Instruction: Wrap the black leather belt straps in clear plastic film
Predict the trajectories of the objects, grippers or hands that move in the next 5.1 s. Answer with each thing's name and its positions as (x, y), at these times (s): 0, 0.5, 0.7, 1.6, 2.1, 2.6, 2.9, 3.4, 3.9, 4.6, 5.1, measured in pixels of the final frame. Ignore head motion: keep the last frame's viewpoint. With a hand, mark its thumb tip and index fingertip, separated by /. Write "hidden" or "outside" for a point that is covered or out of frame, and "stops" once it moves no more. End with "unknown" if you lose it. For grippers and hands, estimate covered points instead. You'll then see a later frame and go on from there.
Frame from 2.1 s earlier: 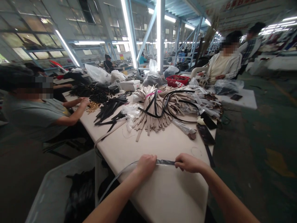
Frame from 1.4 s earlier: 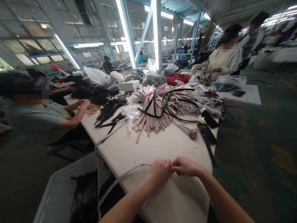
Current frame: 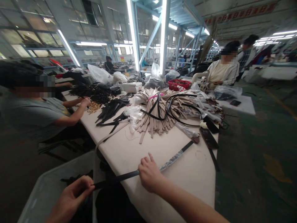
black leather strap: (148, 172) (152, 153) (155, 157) (160, 159) (161, 164) stops
black leather strap: (170, 98) (170, 98) (170, 98) (169, 99) (168, 108) (168, 117) (168, 124) (169, 131) (180, 144) (183, 151) (183, 153)
clear plastic film sleeve: (169, 162) (168, 154) (161, 158) (168, 157) (164, 163) stops
clear plastic film sleeve: hidden hidden hidden hidden hidden (135, 109) (137, 119) (145, 138) (140, 144) stops
left hand: (95, 186)/(90, 190) (111, 153)/(108, 151) (174, 166)/(175, 154) (164, 150)/(164, 148) (133, 118)/(131, 116) (141, 115)/(142, 115) (143, 130)/(146, 130) (152, 148)/(152, 147) (164, 158)/(165, 161) (163, 155)/(163, 158) (161, 155)/(162, 158)
right hand: (140, 174)/(139, 172) (188, 159)/(185, 159) (186, 163)/(181, 157) (166, 115)/(168, 110) (165, 134)/(165, 133) unknown

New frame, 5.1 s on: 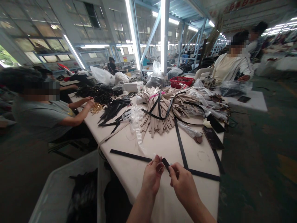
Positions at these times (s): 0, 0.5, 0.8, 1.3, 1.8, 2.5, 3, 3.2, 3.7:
black leather strap: (183, 154) (183, 157) (184, 160) (194, 172) (198, 185) (189, 185) (181, 180) (185, 183) (178, 177)
clear plastic film sleeve: (140, 144) (140, 144) (141, 145) (140, 152) (142, 153) (138, 160) (142, 158) (140, 153) (143, 159)
left hand: (159, 156)/(160, 159) (158, 157)/(160, 159) (163, 160)/(165, 163) (155, 166)/(160, 168) (158, 171)/(164, 177) (158, 172)/(162, 189) (172, 180)/(173, 198) (171, 187)/(170, 175) (177, 177)/(174, 175)
right hand: (170, 167)/(170, 174) (169, 168)/(169, 173) (167, 167)/(166, 171) (166, 175)/(165, 182) (170, 181)/(170, 189) (173, 181)/(175, 190) (175, 178)/(177, 188) (185, 185)/(186, 192) (182, 180)/(183, 189)

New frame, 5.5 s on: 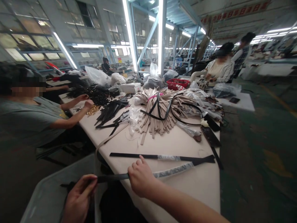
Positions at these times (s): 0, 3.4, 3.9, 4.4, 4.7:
black leather strap: (155, 175) (158, 154) stops
black leather strap: (179, 97) (174, 96) (224, 89) (260, 64) (196, 190)
clear plastic film sleeve: (173, 171) (164, 153) stops
clear plastic film sleeve: hidden (135, 115) (134, 108) (136, 110) (154, 140)
left hand: (96, 182)/(93, 178) (143, 121)/(144, 122) (139, 113)/(139, 115) (135, 111)/(135, 112) (160, 157)/(159, 158)
right hand: (132, 177)/(132, 175) (188, 104)/(188, 102) (290, 29)/(254, 37) unknown

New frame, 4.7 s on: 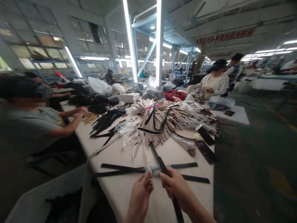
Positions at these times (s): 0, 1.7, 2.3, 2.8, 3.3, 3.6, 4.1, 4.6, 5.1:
black leather strap: (179, 214) (190, 219) (196, 213) (192, 204) (195, 209) (196, 211) (198, 215) (184, 203) (198, 219)
clear plastic film sleeve: (145, 155) (147, 193) (141, 174) (133, 164) (139, 175) (134, 172) (135, 172) (130, 173) (134, 179)
left hand: (148, 173)/(148, 174) (144, 165)/(146, 166) (120, 134)/(120, 133) (157, 195)/(159, 200) (157, 191)/(158, 192) (151, 181)/(152, 182) (155, 190)/(156, 190) (144, 190)/(148, 192) (155, 204)/(164, 213)
right hand: (159, 172)/(160, 175) outside (166, 215)/(168, 218) (158, 194)/(159, 205) (163, 194)/(162, 201) (164, 203)/(160, 217) (160, 211)/(160, 220) (163, 212)/(166, 220) (176, 219)/outside

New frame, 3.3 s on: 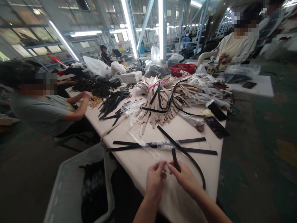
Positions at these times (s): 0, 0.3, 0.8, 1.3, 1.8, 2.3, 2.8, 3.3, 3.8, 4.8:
black leather strap: (202, 177) (203, 178) (205, 181) (192, 172) (205, 184) (207, 183) (204, 181) (190, 172) (180, 171) (180, 165)
clear plastic film sleeve: (146, 149) (142, 146) (142, 146) (138, 147) (142, 152) (146, 151) (137, 162) (135, 161) (142, 162) (147, 159)
left hand: (164, 161)/(166, 162) (158, 153)/(159, 154) (162, 160)/(163, 161) (152, 161)/(156, 162) (163, 171)/(172, 178) (171, 167)/(172, 168) (173, 168)/(172, 171) (170, 164)/(167, 165) (169, 164)/(167, 167) (181, 169)/(179, 165)
right hand: (170, 164)/(169, 169) (171, 171)/(168, 181) (168, 176)/(168, 183) (171, 178)/(174, 184) (183, 183)/(188, 197) (200, 180)/(200, 190) (189, 179)/(195, 189) (183, 172)/(186, 181) (184, 172)/(186, 180) (184, 167)/(186, 174)

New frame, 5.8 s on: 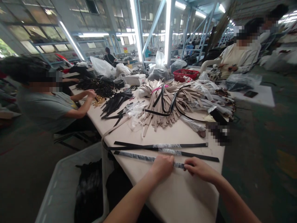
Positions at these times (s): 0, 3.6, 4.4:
black leather strap: (176, 165) (166, 146) (166, 146)
black leather strap: (183, 115) (164, 165) (173, 158)
clear plastic film sleeve: (155, 160) (167, 144) (167, 144)
left hand: (169, 165)/(169, 164) (161, 147)/(166, 152) (146, 113)/(144, 113)
right hand: (185, 166)/(188, 173) (177, 153)/(171, 153) (167, 145)/(163, 148)

